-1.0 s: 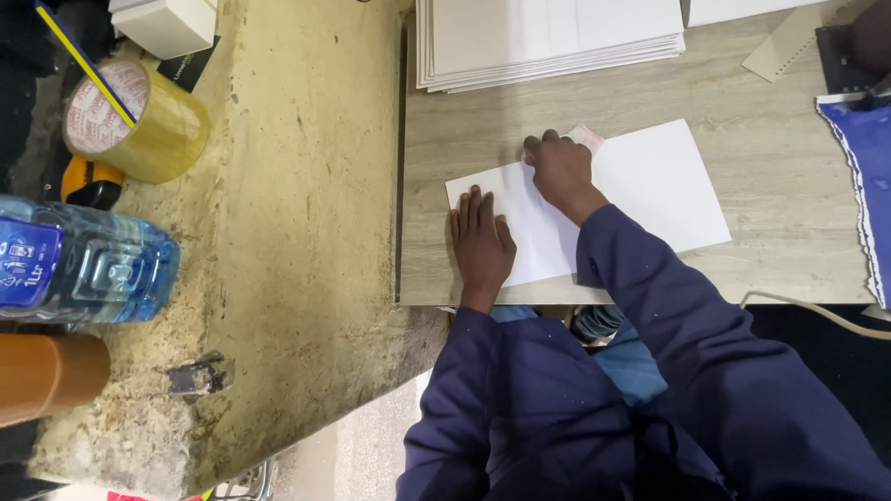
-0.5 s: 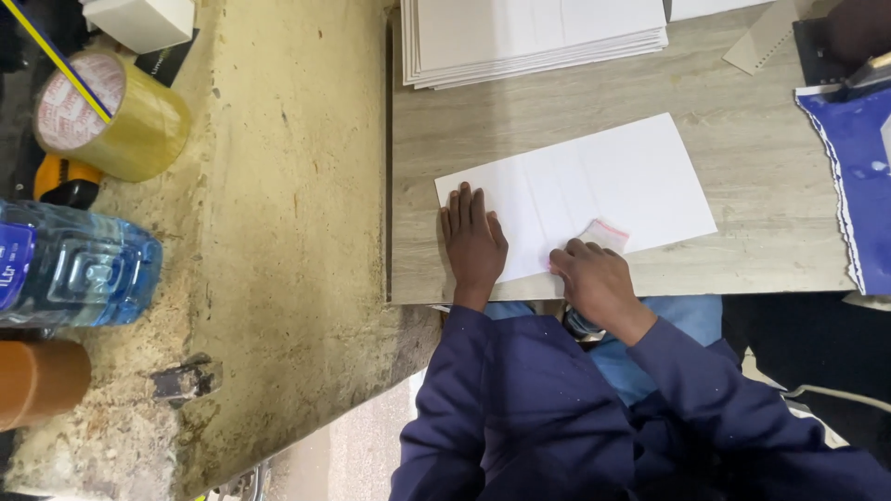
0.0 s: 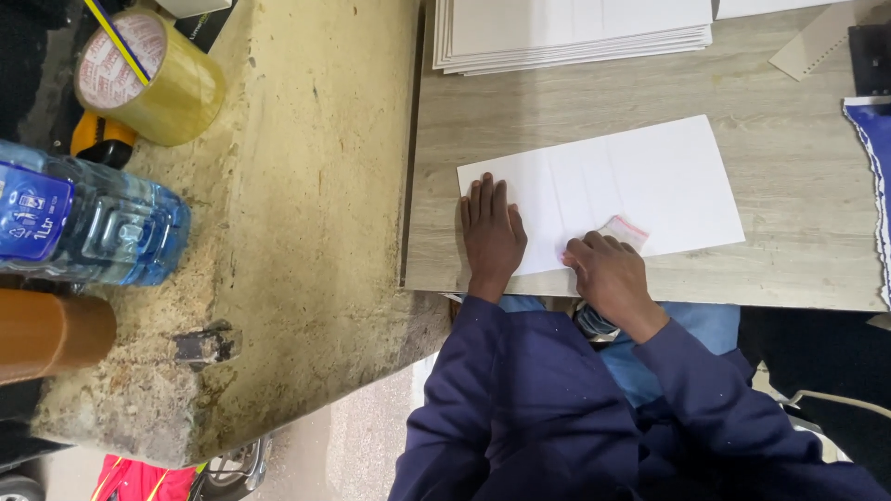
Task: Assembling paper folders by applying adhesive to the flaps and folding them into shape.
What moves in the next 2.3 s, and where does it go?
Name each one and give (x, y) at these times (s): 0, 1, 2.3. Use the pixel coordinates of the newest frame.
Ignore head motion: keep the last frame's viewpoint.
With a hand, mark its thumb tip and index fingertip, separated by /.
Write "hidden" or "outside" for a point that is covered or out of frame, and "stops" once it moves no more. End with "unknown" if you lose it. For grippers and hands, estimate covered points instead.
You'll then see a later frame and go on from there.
small pink and white cloth: (618, 234) (646, 206) (605, 239)
right hand: (576, 264)/(574, 260) (588, 213)/(595, 212) (553, 265)/(560, 262)

